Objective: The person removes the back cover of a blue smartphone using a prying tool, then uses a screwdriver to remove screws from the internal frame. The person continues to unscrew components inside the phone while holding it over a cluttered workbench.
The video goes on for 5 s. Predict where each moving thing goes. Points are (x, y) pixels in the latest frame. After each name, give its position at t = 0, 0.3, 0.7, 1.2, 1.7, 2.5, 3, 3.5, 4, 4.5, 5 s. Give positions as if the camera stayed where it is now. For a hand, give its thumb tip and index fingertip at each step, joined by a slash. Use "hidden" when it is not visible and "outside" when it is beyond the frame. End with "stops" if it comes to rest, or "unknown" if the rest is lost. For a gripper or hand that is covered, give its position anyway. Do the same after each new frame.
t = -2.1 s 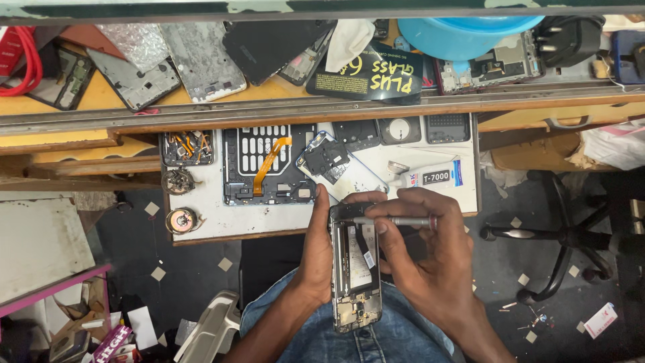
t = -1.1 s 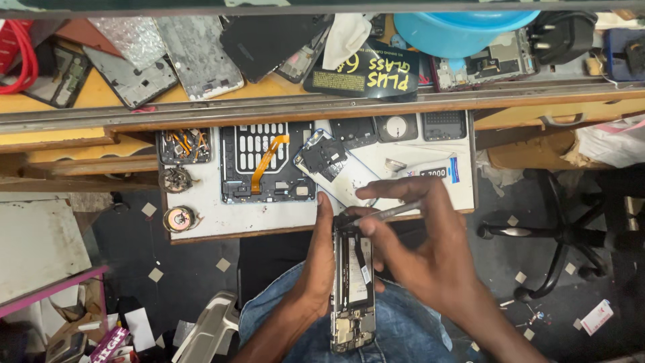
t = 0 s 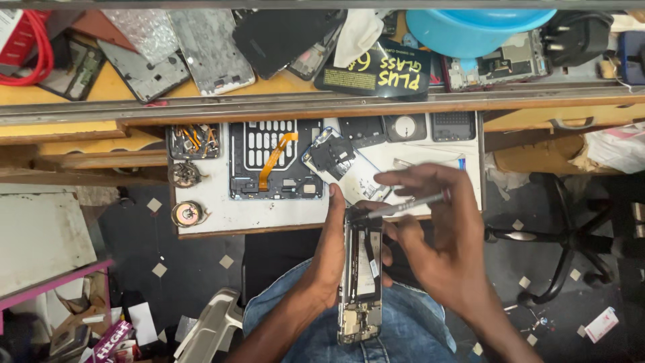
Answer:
opened smartphone: (362, 275) (361, 275) (360, 271) (364, 275) (369, 279) (346, 277) (350, 290) (354, 297) (362, 301) (355, 299) (357, 292)
silver screwdriver with red cap: (403, 207) (403, 207) (414, 204) (385, 232) (385, 232) (396, 178) (454, 215) (457, 242) (455, 228) (431, 273) (389, 260)
black phone speaker cover: (364, 218) (363, 217) (362, 215) hidden hidden (339, 222) (345, 233) (348, 239) (354, 235) (344, 229) (338, 223)
left hand: (327, 190)/(388, 210) (327, 189)/(389, 210) (325, 186)/(388, 207) (326, 196)/(384, 206) (331, 204)/(380, 215) (310, 203)/(366, 213) (316, 212)/(378, 220) (318, 220)/(376, 223) (324, 214)/(385, 218) (306, 204)/(367, 216) (307, 198)/(361, 206)
right hand: (400, 214)/(414, 173) (406, 213)/(419, 181) (412, 205)/(433, 175) (358, 228)/(357, 210) (371, 233)/(367, 232) (389, 178)/(390, 167) (458, 202)/(486, 184) (460, 232)/(490, 220) (461, 213)/(480, 201) (410, 268)/(453, 258) (380, 283)/(402, 275)

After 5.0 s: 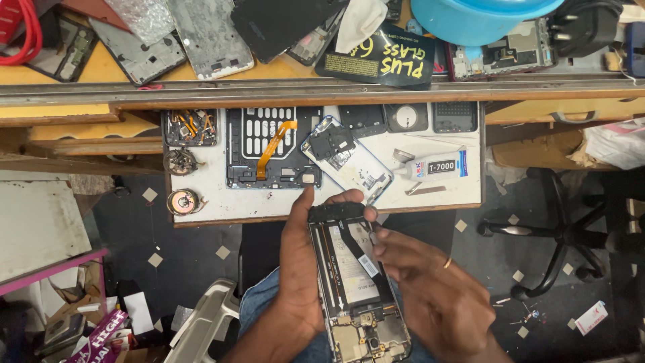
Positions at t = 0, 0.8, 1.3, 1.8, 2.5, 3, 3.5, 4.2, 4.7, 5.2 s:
opened smartphone: (355, 282) (357, 283) (358, 282) (360, 283) (364, 287) (360, 301) (360, 306) (365, 324) (366, 331) (367, 333)
silver screwdriver with red cap: (388, 250) (419, 264) (375, 252) (375, 250) (519, 226) hidden hidden (450, 243) (458, 259) (469, 259)
black phone speaker cover: (337, 213) (345, 215) (344, 213) (348, 213) (358, 217) (362, 236) (363, 239) (380, 261) (388, 273) (389, 274)
left hand: (305, 188)/(360, 196) (309, 187)/(370, 199) (307, 187)/(363, 198) (307, 189)/(368, 198) (315, 189)/(381, 201) (311, 202)/(395, 224) (333, 205)/(394, 220) (344, 221)/(410, 246) (369, 255)/(421, 257) (359, 248)/(418, 259)
right hand: (378, 274)/(401, 266) (422, 261)/(445, 260) (376, 270)/(379, 283) (383, 272)/(391, 280) (431, 223)/(451, 198) (394, 255)/(389, 230) (384, 258)/(382, 227) (399, 287)/(393, 240) (395, 298)/(397, 263) (407, 294)/(403, 269)

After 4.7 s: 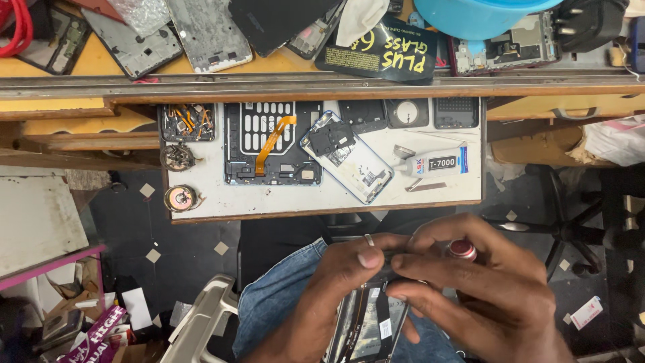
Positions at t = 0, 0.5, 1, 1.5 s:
silver screwdriver with red cap: (460, 256) (470, 256) (471, 271) (474, 260)
black phone speaker cover: (388, 270) (389, 272) (397, 290) (422, 316)
left hand: (370, 252)/(422, 254) (360, 245)/(418, 256) (374, 246)/(423, 258) (357, 229)/(424, 253)
right hand: (396, 295)/(398, 260) (408, 291)/(403, 267) (414, 298)/(416, 295) (432, 314)/(443, 315)

